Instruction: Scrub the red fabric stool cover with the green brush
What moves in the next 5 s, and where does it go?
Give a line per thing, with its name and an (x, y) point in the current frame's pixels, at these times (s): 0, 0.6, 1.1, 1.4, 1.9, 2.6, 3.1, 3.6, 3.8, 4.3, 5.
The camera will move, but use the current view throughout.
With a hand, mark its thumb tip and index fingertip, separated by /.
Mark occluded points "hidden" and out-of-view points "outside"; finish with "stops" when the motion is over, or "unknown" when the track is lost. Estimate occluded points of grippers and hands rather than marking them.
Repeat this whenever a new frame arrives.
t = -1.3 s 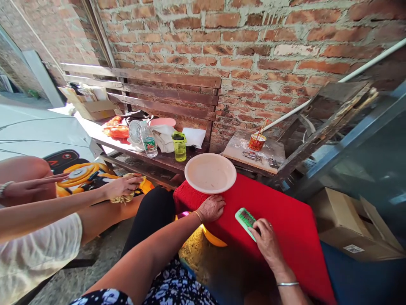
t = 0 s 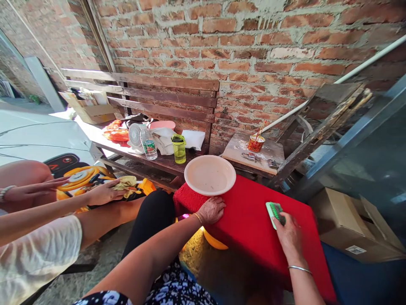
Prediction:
green scrub brush: (275, 214) (284, 206) (288, 202) (296, 215) (275, 227) (280, 241) (238, 226) (284, 227) (235, 218) (294, 227) (248, 221)
right hand: (275, 215)/(278, 214) (283, 205)/(287, 205) (288, 204)/(292, 202) (296, 216)/(299, 216) (278, 232)/(278, 229) (280, 248)/(283, 243) (245, 233)/(242, 226) (283, 229)/(285, 228) (238, 223)/(237, 219) (291, 229)/(301, 229) (242, 225)/(250, 213)

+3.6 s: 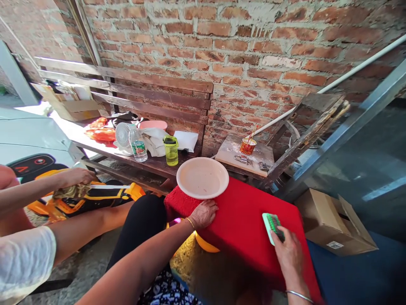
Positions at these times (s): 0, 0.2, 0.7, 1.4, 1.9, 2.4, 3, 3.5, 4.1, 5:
green scrub brush: (273, 228) (227, 221) (283, 228) (240, 224) (273, 235) (279, 237) (250, 226) (229, 222) (258, 225) (230, 227)
right hand: (273, 230)/(275, 229) (231, 226)/(229, 222) (280, 229)/(289, 229) (235, 228)/(242, 215) (264, 229)/(276, 233) (272, 231)/(283, 235) (249, 229)/(253, 225) (230, 227)/(231, 215) (256, 227)/(261, 219) (233, 232)/(233, 220)

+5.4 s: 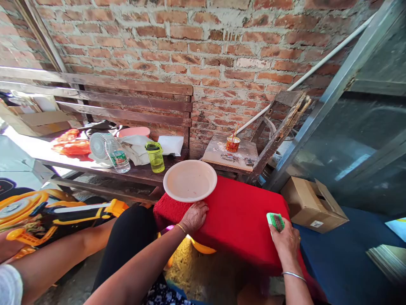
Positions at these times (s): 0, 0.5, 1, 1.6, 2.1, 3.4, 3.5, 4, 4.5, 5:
green scrub brush: (275, 223) (254, 215) (259, 218) (237, 212) (283, 217) (253, 195) (264, 196) (245, 186) (258, 205) (278, 231)
right hand: (271, 222)/(280, 217) (250, 219)/(256, 209) (259, 219)/(263, 215) (238, 218)/(242, 209) (278, 217)/(289, 223) (252, 199)/(258, 197) (258, 197)/(266, 197) (245, 191)/(250, 188) unknown

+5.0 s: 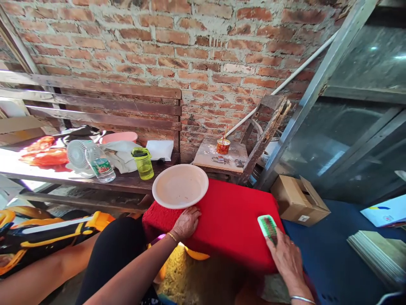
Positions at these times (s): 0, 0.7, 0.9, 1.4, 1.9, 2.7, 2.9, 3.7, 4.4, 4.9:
green scrub brush: (268, 229) (278, 233) (289, 234) (257, 230) (240, 234) (213, 220) (252, 209) (241, 211) (215, 213) (268, 214)
right hand: (270, 236)/(274, 230) (279, 239)/(285, 235) (287, 237)/(294, 235) (259, 240)/(263, 231) (247, 241)/(248, 228) (219, 227)/(218, 215) (251, 216)/(257, 212) (243, 220)/(247, 213) (220, 220)/(221, 210) (265, 217)/(273, 216)

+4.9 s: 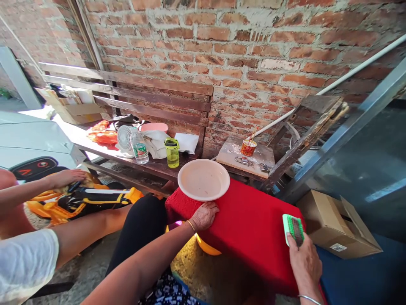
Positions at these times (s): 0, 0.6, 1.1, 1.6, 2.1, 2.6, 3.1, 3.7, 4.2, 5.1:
green scrub brush: (293, 230) (266, 232) (220, 228) (226, 219) (225, 217) (311, 267) (266, 254) (235, 213) (283, 226) (246, 188)
left hand: (213, 213)/(219, 214) (214, 213)/(220, 213) (195, 198)/(204, 197) (194, 190)/(200, 186) (195, 191)/(201, 189) stops
right hand: (290, 232)/(299, 233) (263, 237)/(270, 232) (219, 238)/(226, 226) (225, 223)/(235, 218) (225, 220)/(234, 216) (304, 268)/(323, 279) (266, 261)/(277, 258) (233, 216)/(241, 214) (278, 227)/(292, 232) (245, 192)/(251, 189)

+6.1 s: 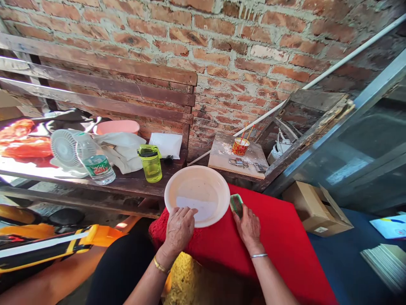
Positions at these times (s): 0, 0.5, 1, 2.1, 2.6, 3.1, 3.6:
green scrub brush: (237, 206) (319, 246) (232, 223) (232, 237) (331, 275) (224, 250) (296, 275)
right hand: (236, 213)/(242, 207) (315, 244)/(328, 252) (234, 231)/(238, 221) (234, 247)/(240, 235) (325, 274)/(340, 282) (225, 263)/(232, 245) (295, 281)/(303, 273)

